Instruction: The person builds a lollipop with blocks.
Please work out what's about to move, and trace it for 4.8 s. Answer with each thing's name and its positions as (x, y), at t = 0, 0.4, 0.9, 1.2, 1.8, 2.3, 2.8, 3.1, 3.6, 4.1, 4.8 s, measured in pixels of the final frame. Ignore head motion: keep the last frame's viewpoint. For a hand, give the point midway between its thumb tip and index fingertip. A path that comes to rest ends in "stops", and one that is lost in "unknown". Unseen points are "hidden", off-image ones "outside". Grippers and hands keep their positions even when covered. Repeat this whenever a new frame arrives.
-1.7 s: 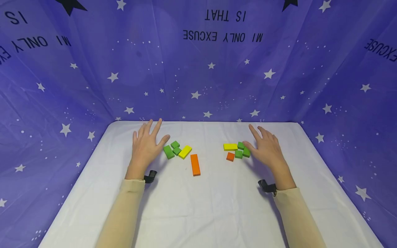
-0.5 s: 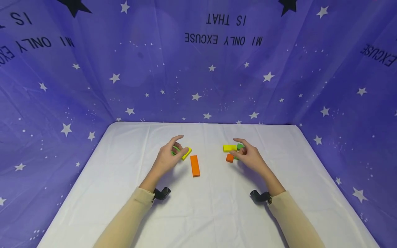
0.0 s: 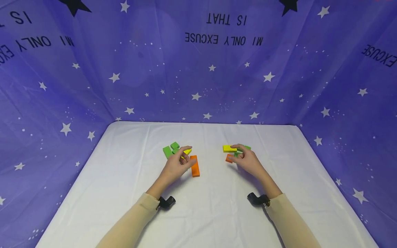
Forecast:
long orange block: (195, 166) (195, 166) (195, 166) (196, 166) (199, 170) (201, 171) (205, 174) (207, 176) (209, 177) stops
small orange block: (230, 158) (230, 158) (230, 158) (230, 158) (230, 158) (229, 155) (226, 152) (222, 150) (217, 152) (213, 159) (210, 162)
left hand: (193, 155) (193, 159) (193, 163) (193, 164) (197, 168) (200, 170) (203, 173) (206, 175) (208, 176) stops
right hand: (229, 153) (229, 158) (230, 159) (230, 159) (230, 159) (229, 156) (227, 153) (223, 151) (217, 154) (212, 160) (209, 162)

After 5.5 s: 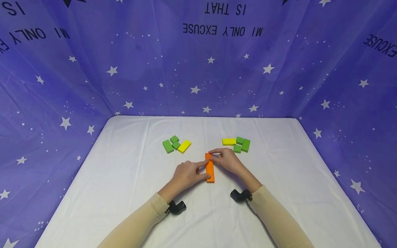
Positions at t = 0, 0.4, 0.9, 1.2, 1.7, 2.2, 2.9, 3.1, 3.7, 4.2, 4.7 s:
right hand: (208, 157) (208, 157) (208, 158) (208, 158) (208, 160) (211, 155) (228, 140) (230, 139) (233, 140) stops

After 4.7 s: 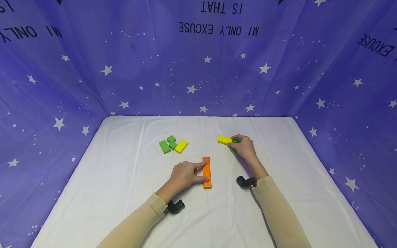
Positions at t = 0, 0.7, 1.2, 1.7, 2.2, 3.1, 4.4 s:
yellow rectangular block: (225, 141) (220, 139) (211, 144) (207, 152) (206, 153) stops
right hand: (230, 142) (224, 141) (216, 146) (211, 153) (211, 155) (210, 156) (210, 158)

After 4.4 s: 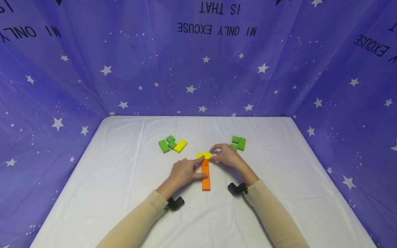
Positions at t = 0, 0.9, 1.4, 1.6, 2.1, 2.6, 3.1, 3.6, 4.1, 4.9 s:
small green block: (234, 147) (234, 147) (234, 147) (234, 147) (234, 147) (234, 147) (233, 147) (228, 145) (218, 144) (208, 150)
right hand: (209, 158) (219, 146) (230, 141) (233, 142) (235, 147) (235, 148) (234, 148) (230, 145) (219, 144) (209, 150)

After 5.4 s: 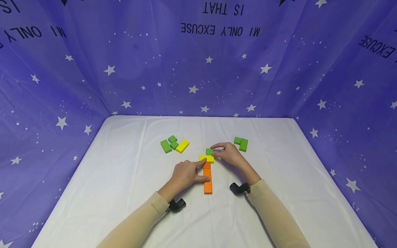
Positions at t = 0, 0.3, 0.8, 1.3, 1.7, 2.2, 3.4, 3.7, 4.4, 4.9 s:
right hand: (210, 152) (210, 153) (210, 152) (217, 145) (225, 140) (234, 135) (239, 140) (239, 141) (239, 140) (236, 138)

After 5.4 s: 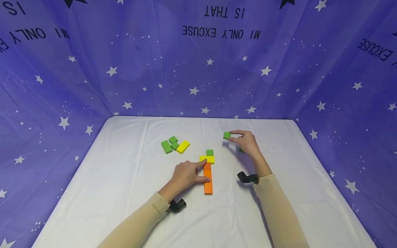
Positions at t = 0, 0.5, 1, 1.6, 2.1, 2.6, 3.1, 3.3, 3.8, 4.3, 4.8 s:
small green block: (227, 136) (221, 136) (215, 138) (211, 142) (210, 145) stops
right hand: (229, 136) (222, 136) (216, 138) (212, 143) (211, 145) (210, 146) (210, 147) (210, 147) (210, 147) (211, 144) (217, 138)

